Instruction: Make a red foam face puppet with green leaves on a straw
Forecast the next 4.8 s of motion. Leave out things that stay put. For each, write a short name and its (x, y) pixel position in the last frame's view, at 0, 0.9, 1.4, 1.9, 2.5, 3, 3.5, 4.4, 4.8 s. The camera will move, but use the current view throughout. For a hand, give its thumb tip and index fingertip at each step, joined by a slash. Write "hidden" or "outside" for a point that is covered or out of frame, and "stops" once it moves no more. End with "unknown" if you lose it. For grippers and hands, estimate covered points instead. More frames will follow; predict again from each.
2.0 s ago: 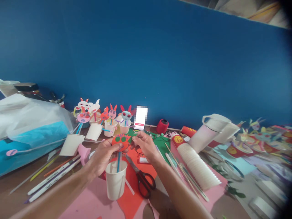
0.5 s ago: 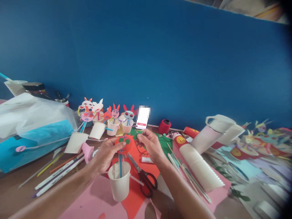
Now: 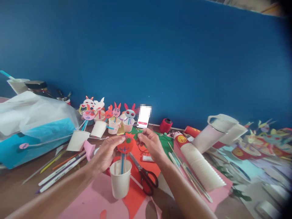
red foam face puppet on a blue straw in a paper cup: (122, 164) (125, 160) (125, 157) (124, 158) (126, 157) (128, 157) (126, 158) (125, 160) (124, 160)
left hand: (127, 139)/(130, 137) (127, 139)/(129, 135) (126, 139)/(128, 132) (125, 140)/(126, 133) (126, 138)/(128, 129) (128, 142)/(130, 138) (127, 142)/(129, 141) (127, 140)/(129, 138) (127, 141)/(129, 137)
right hand: (139, 134)/(141, 137) (141, 137)/(137, 134) (130, 146)/(131, 151) (124, 149)/(129, 154) (126, 145)/(128, 150) (127, 145)/(127, 147) (126, 146)/(128, 150) stops

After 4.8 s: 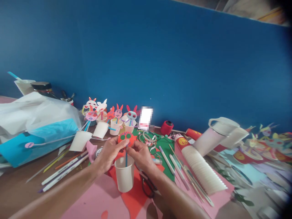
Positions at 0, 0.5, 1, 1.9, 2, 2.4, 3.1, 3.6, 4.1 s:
left hand: (129, 142)/(131, 138) (129, 141)/(131, 138) (129, 142)/(131, 139) (129, 141)/(130, 144) (130, 142)/(130, 144) (129, 141)/(132, 139) (129, 141)/(127, 145) (129, 140)/(128, 144) (128, 140)/(127, 140)

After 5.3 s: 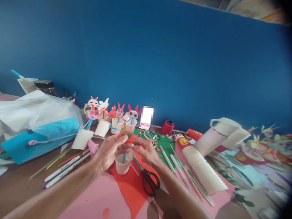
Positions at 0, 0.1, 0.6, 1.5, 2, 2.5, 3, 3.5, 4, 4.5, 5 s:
red foam face puppet on a blue straw in a paper cup: (124, 156) (124, 156) (126, 157) (126, 157) (125, 161) (126, 164) (124, 163) (125, 158) stops
small green foam leaf: hidden hidden (143, 134) (148, 133) (152, 144) (156, 170) (153, 172) stops
left hand: (129, 138)/(129, 138) (129, 137)/(129, 138) (133, 141)/(132, 142) (134, 142)/(133, 144) (133, 142)/(133, 144) (134, 145)/(133, 146) (132, 143)/(131, 146) (129, 140)/(131, 138) stops
right hand: (134, 146)/(132, 148) (139, 140)/(135, 140) (144, 135)/(144, 131) (148, 133)/(149, 131) (153, 146)/(153, 144) (160, 166)/(158, 165) (147, 154)/(144, 155) (139, 150)/(138, 151) (133, 155)/(132, 157) (131, 157)/(131, 157) (143, 143)/(140, 143)

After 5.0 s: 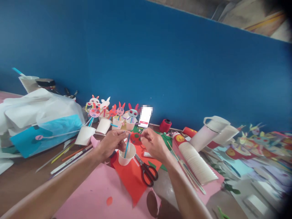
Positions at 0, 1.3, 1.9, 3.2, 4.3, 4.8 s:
left hand: (129, 134)/(132, 134) (125, 140)/(131, 139) (131, 136)/(130, 139) stops
right hand: (143, 138)/(141, 138) (137, 126)/(133, 124) (135, 127)/(130, 124) (129, 133)/(127, 131) stops

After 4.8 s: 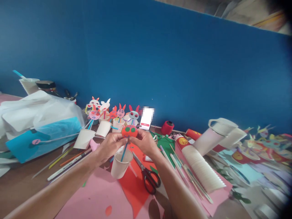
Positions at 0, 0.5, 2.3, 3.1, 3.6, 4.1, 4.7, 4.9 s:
right hand: (130, 138)/(127, 134) (132, 138)/(128, 135) (132, 136)/(129, 133) (133, 134)/(132, 134) (133, 134)/(132, 135) (128, 146)/(128, 139) (152, 141)/(149, 142) (154, 148)/(152, 151)

